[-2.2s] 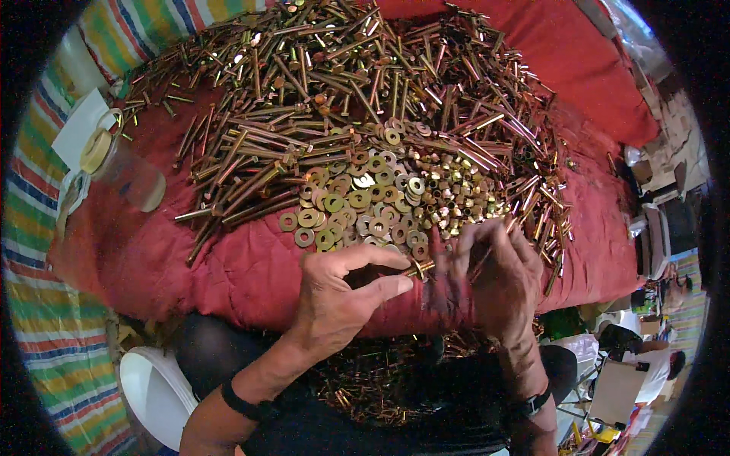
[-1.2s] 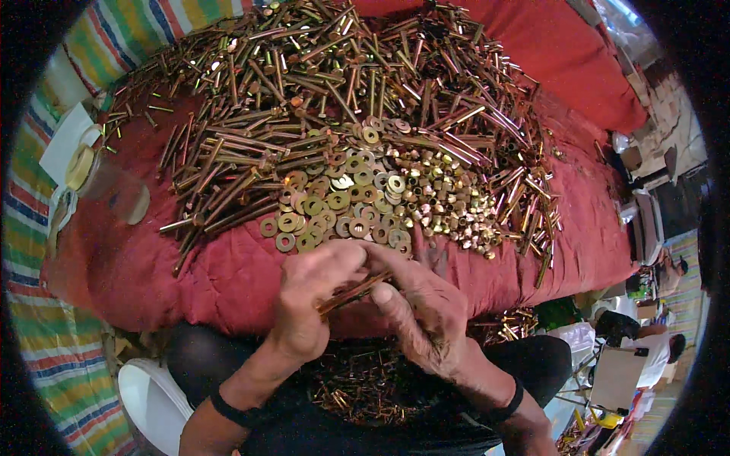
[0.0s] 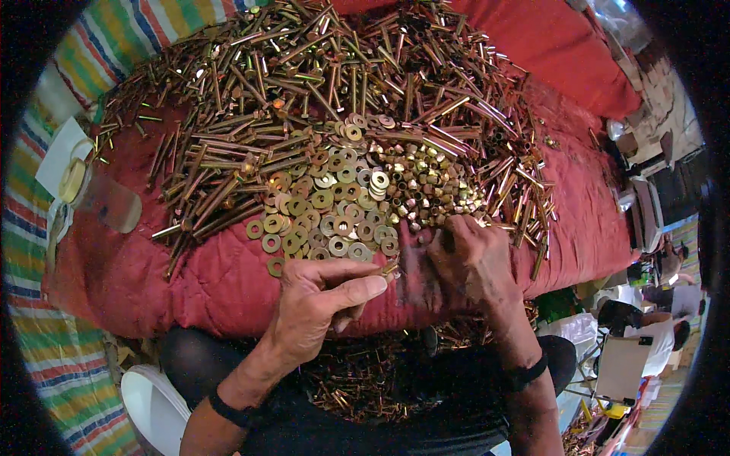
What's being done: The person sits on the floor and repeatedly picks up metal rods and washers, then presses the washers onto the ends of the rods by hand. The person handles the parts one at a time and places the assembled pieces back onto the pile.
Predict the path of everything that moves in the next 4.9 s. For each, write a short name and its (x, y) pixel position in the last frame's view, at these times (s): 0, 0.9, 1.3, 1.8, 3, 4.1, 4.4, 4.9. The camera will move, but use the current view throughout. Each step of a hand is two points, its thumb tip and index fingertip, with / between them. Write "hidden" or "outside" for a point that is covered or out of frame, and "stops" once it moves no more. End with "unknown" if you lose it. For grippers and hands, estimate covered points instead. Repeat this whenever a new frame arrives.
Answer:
long brass-plated bolt: (374, 274) (394, 289) (396, 306) (393, 305) (398, 299) hidden hidden hidden
copper-colored metal sleeve: (386, 270) (399, 286) (401, 305) (400, 303) (403, 299) hidden hidden hidden
brass cone nut: hidden (428, 278) (418, 304) (426, 300) (424, 295) hidden hidden hidden
left hand: (381, 282)/(383, 276) (386, 294)/(380, 295) (386, 307)/(382, 318) (402, 313)/(388, 308) (400, 314)/(388, 306) (330, 280)/(338, 265) (255, 215)/(263, 191) (273, 212)/(280, 193)
right hand: (443, 238)/(450, 232) (436, 275)/(423, 264) (424, 321)/(417, 294) (428, 314)/(425, 287) (425, 304)/(433, 282) (522, 219)/(523, 204) (511, 201)/(507, 176) (504, 191)/(502, 172)

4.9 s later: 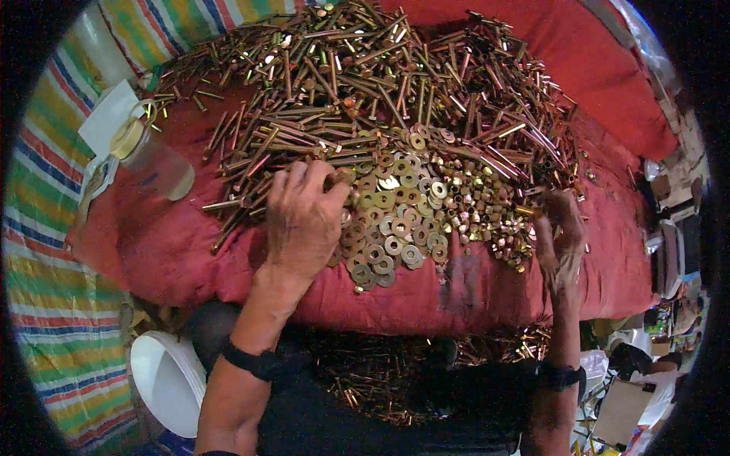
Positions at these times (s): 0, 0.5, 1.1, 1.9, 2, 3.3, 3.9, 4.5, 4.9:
long brass-plated bolt: hidden hidden hidden (293, 173) (292, 169) (429, 280) (441, 282) (408, 277) (430, 283)
flat brass washer: hidden hidden (438, 243) (455, 251) (456, 250) (442, 274) (454, 280) hidden hidden
copper-colored metal sleeve: hidden (457, 255) hidden hidden hidden (449, 290) (498, 259) (486, 251) (434, 285)
left hand: (331, 204)/(342, 187) (285, 206)/(291, 190) (281, 189)/(284, 171) (285, 183)/(282, 174) (285, 182)/(281, 173) (415, 287)/(421, 280) (426, 290)/(424, 281) (395, 256)/(404, 263) (421, 279)/(431, 274)
right hand: (546, 217)/(546, 199) (453, 268)/(453, 240) (462, 268)/(458, 241) (461, 258)/(462, 263) (463, 256)/(464, 261) (450, 302)/(460, 274) (537, 232)/(505, 219) (478, 248)/(483, 225) (445, 286)/(445, 264)

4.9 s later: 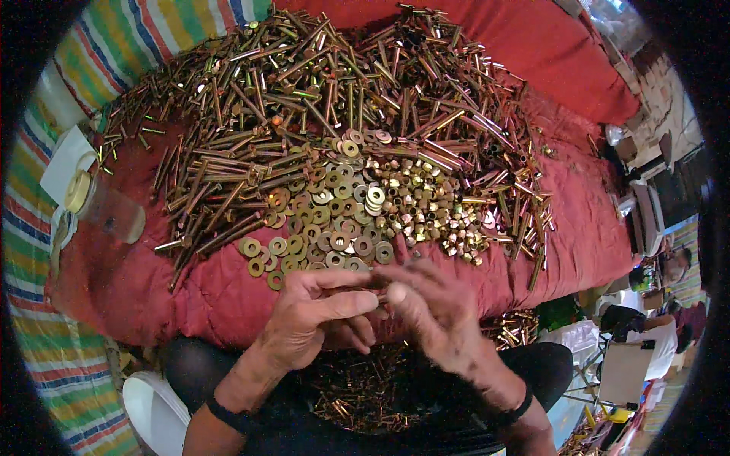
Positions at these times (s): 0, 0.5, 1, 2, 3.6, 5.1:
long brass-plated bolt: (378, 294) (370, 286) (370, 285) (391, 309) (388, 303) hidden
copper-colored metal sleeve: (382, 295) (379, 283) (379, 282) (395, 308) (391, 303) hidden
left hand: (365, 292)/(379, 283) (359, 293)/(364, 285) (368, 291)/(368, 291) (383, 315)/(383, 316) (380, 311)/(383, 316) (256, 230)/(248, 220)
right hand: (394, 295)/(391, 272) (415, 260)/(412, 243) (423, 271)/(413, 247) (415, 315)/(416, 302) (408, 318)/(404, 299) (400, 268)/(403, 252)

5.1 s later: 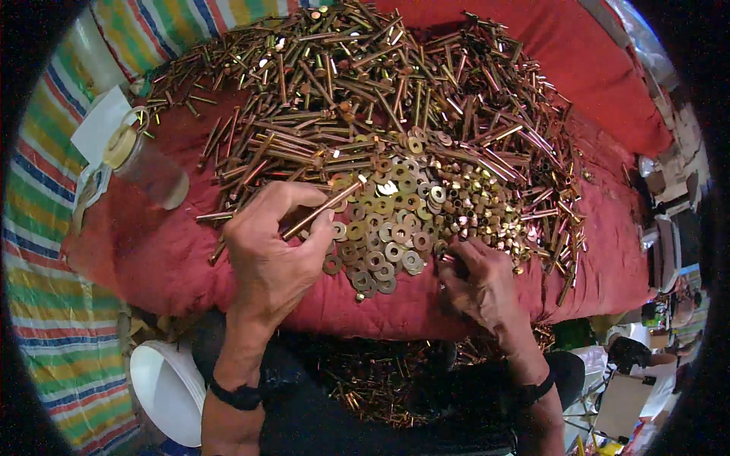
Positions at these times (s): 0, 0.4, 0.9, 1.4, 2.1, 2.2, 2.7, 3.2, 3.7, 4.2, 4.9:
long brass-plated bolt: (324, 206) (369, 234) (419, 281) (429, 291) (399, 338) (424, 330) (437, 299) (436, 291) (441, 299) stops
flat brass washer: (440, 247) (455, 243) (449, 272) (445, 288) hidden hidden hidden hidden hidden hidden hidden
copper-colored metal sleeve: (448, 259) (457, 266) (468, 275) (443, 301) (403, 338) (426, 330) (446, 297) (442, 289) (446, 298) stops
left hand: (322, 211)/(316, 200) (376, 223)/(383, 227) (418, 290)/(422, 271) (424, 300)/(424, 287) (419, 273)/(443, 312) (438, 299)/(443, 315) (433, 302)/(432, 302) (431, 294)/(427, 297) (431, 302)/(428, 307) (439, 314)/(429, 304) (437, 312)/(431, 304)
right hand: (447, 267)/(453, 252) (464, 258)/(468, 255) (455, 291)/(459, 283) (475, 299)/(462, 277) (448, 332)/(442, 303) (492, 265)/(495, 253) (470, 263)/(474, 253) (479, 255)/(482, 242) (467, 310)/(467, 286) (469, 318)/(462, 289) (467, 304)/(459, 287)

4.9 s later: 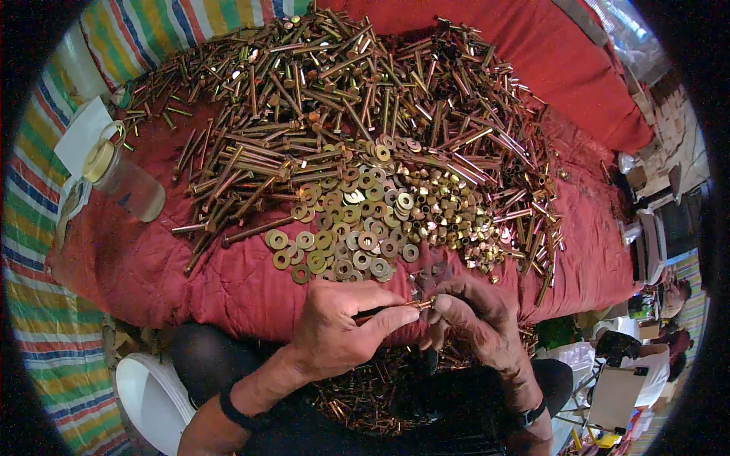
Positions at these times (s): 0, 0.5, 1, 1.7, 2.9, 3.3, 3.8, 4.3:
brass cone nut: (435, 301) (445, 276) (440, 298) (435, 311) (436, 310) (435, 312) (433, 313) hidden
left hand: (407, 317)/(401, 310) (400, 297)/(395, 297) (403, 307)/(400, 311) (407, 321)/(401, 316) (408, 321)/(402, 318) (407, 322)/(404, 320) (409, 321)/(407, 319) (420, 337)/(417, 338)
right hand: (437, 309)/(429, 292) (453, 276)/(438, 266) (440, 313)/(440, 286) (436, 324)/(435, 300) (437, 323)/(444, 295) (434, 317)/(443, 294) (425, 333)/(434, 300) (428, 341)/(432, 310)

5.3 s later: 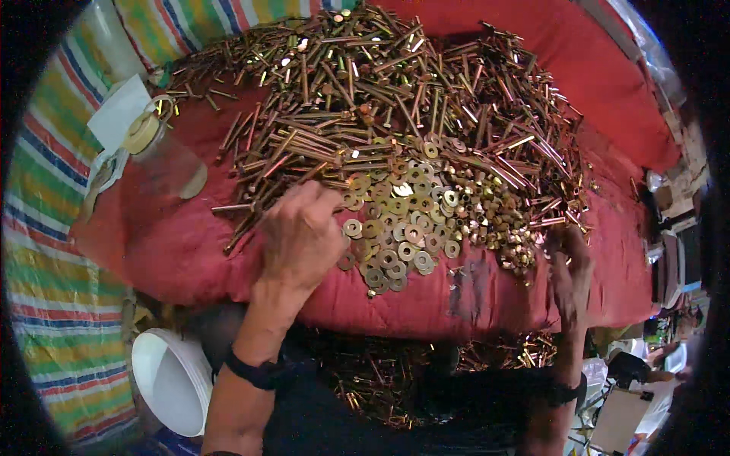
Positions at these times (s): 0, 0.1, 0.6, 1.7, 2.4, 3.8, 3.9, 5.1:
long brass-plated bolt: hidden hidden hidden (435, 269) (464, 288) (408, 296) (410, 296) (448, 275)
flat brass washer: hidden hidden hidden (451, 253) (461, 290) hidden hidden hidden
copper-colored metal sleeve: hidden hidden (442, 241) (467, 260) (499, 265) (414, 295) (416, 294) (455, 274)
left hand: (322, 215)/(332, 197) (321, 196)/(329, 177) (336, 195)/(341, 183) (425, 278)/(436, 258) (452, 299)/(450, 288) (420, 255)/(433, 252) (426, 260)/(438, 258) (447, 280)/(445, 274)
right hand: (554, 250)/(554, 236) (534, 259)/(524, 251) (441, 251)/(442, 234) (461, 277)/(463, 254) (534, 227)/(495, 227) (439, 291)/(439, 256) (439, 294)/(440, 259) (506, 270)/(501, 258)

